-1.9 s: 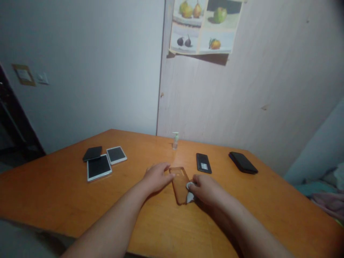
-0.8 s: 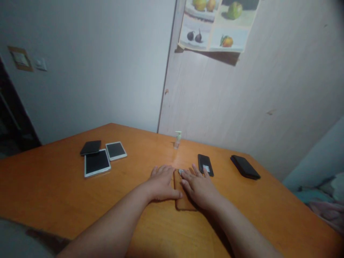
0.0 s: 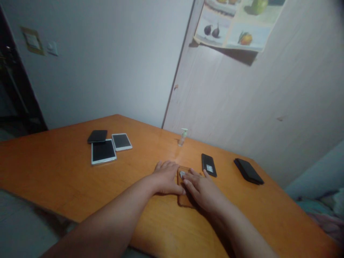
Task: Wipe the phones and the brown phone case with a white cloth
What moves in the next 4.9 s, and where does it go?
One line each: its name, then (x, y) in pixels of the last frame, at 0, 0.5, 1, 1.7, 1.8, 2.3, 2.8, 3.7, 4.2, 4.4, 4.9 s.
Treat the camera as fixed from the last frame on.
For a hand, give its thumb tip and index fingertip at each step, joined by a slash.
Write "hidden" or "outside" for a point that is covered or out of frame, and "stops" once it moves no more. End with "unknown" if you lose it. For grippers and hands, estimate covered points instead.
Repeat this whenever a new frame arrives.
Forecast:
white cloth: (183, 175) (182, 172) (185, 172) (190, 172) (190, 175) (190, 181) (187, 180) (182, 175) (183, 185) (193, 183) (211, 193)
left hand: (186, 194)/(180, 168) (185, 194)/(181, 169) (185, 195)/(181, 169) (186, 195)/(181, 169) (186, 195)/(181, 169) (186, 195)/(181, 169) (186, 194)/(181, 169) (185, 194)/(181, 168) (180, 176)/(180, 167) (179, 177)/(179, 166) (176, 177)/(179, 169)

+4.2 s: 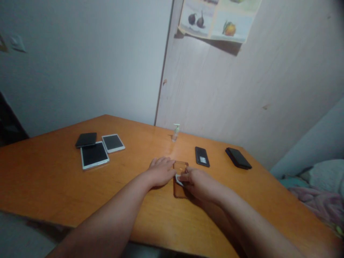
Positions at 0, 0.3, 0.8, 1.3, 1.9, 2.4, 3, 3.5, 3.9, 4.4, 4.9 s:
translucent brown phone case: (182, 180) (182, 180) (180, 179) (180, 179) (180, 179) (178, 179) (179, 185) (176, 175) (175, 174) (181, 166) (180, 166)
white cloth: (179, 179) (192, 176) (209, 183) stops
black phone with a sticker on its back: (202, 156) (202, 156) (202, 156) (198, 154) (209, 161) (200, 167) (187, 176) (178, 172) (177, 171) (182, 165) (181, 164)
left hand: (175, 171)/(174, 162) (174, 172)/(174, 162) (171, 172)/(173, 165) (170, 171)/(172, 164) (171, 165)/(173, 158) (170, 164)/(174, 159) (174, 161)/(174, 153) (174, 153)/(174, 151) (173, 150)/(174, 148) (178, 152)/(180, 151) (180, 155)/(180, 150)
right hand: (184, 183)/(179, 185) (196, 177)/(193, 183) (199, 158)/(204, 158) (199, 161)/(201, 160) (219, 160)/(218, 167) unknown

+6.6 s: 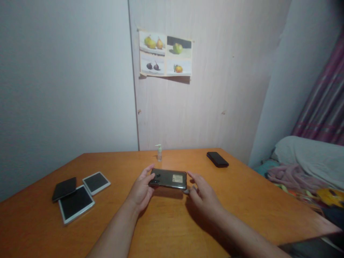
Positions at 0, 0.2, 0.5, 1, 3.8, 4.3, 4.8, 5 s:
translucent brown phone case: (168, 179) (169, 179) (170, 181) (168, 182) hidden (220, 159) stops
black phone with a sticker on its back: (168, 179) (169, 179) (170, 181) (168, 182) hidden (220, 159) stops
left hand: (156, 175)/(154, 165) (156, 175)/(155, 166) (158, 175)/(159, 169) (156, 174)/(158, 168) (160, 174)/(160, 179) (159, 174)/(159, 179) (157, 173)/(155, 179) (156, 174)/(154, 180)
right hand: (193, 189)/(188, 174) (192, 188)/(189, 174) (188, 176)/(187, 186) (187, 175)/(187, 185) unknown

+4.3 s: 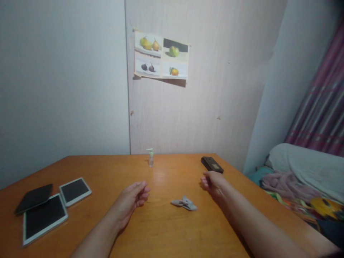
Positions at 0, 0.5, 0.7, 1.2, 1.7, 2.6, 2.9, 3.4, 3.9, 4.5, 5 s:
white cloth: (184, 204) (175, 206) (181, 206) (177, 205) (176, 205) (175, 205) (176, 205) (181, 207) stops
larger white phone: (45, 218) (45, 218) (45, 218) (45, 218) (38, 217) (148, 203) stops
smaller white phone: (75, 191) (75, 191) (75, 191) (75, 191) (75, 191) (75, 191) (75, 191) (77, 191) (94, 185) (121, 183) (121, 183)
left hand: (146, 183)/(147, 188) (144, 182)/(142, 188) (143, 183)/(141, 189) (118, 190)/(110, 187) (72, 215)/(56, 211) (153, 217)/(145, 196) (143, 204)/(131, 195) (102, 191)/(80, 195) (104, 186)/(88, 184) (101, 188)/(87, 186) (81, 197)/(62, 201)
right hand: (205, 170)/(203, 172) (176, 200)/(181, 198) (179, 205)/(184, 203) (176, 202)/(181, 202) unknown

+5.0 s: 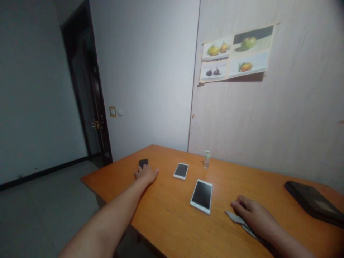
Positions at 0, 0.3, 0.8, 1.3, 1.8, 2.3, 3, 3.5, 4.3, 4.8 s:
white cloth: (239, 221) (239, 221) (235, 217) (236, 195) (212, 208) (211, 204) (213, 205) (223, 196) (223, 196) (206, 208)
larger white phone: (202, 196) (202, 196) (205, 193) (217, 199) (217, 200) (219, 201) (221, 205) (219, 207) (219, 207) (223, 205)
plain black phone: (143, 164) (158, 169) (162, 171) stops
left hand: (159, 169)/(151, 168) (171, 178)/(164, 176) (217, 210)/(205, 188) (219, 223)/(212, 187) (216, 222)/(210, 189) (220, 224)/(212, 189) (219, 226)/(216, 191) (221, 234)/(211, 195) (220, 233)/(212, 194) (219, 232)/(210, 192)
right hand: (232, 203)/(240, 213) (232, 203)/(240, 212) (233, 214)/(243, 216) (236, 197)/(234, 198) (217, 214)/(209, 203) (219, 213)/(213, 201) (221, 211)/(215, 200) (223, 207)/(221, 196) (223, 205)/(222, 195) (214, 214)/(207, 201)

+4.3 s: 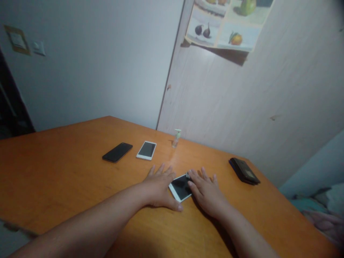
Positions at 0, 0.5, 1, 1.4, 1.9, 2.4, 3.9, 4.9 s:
white cloth: (189, 176) (171, 190) (184, 185) (190, 185) (193, 185) (190, 187) (178, 179) hidden
right hand: (188, 184)/(187, 173) (179, 195)/(173, 181) (188, 196)/(185, 183) (191, 202)/(188, 185) (193, 201)/(185, 193) (191, 194)/(186, 193) (184, 191)/(179, 179) unknown

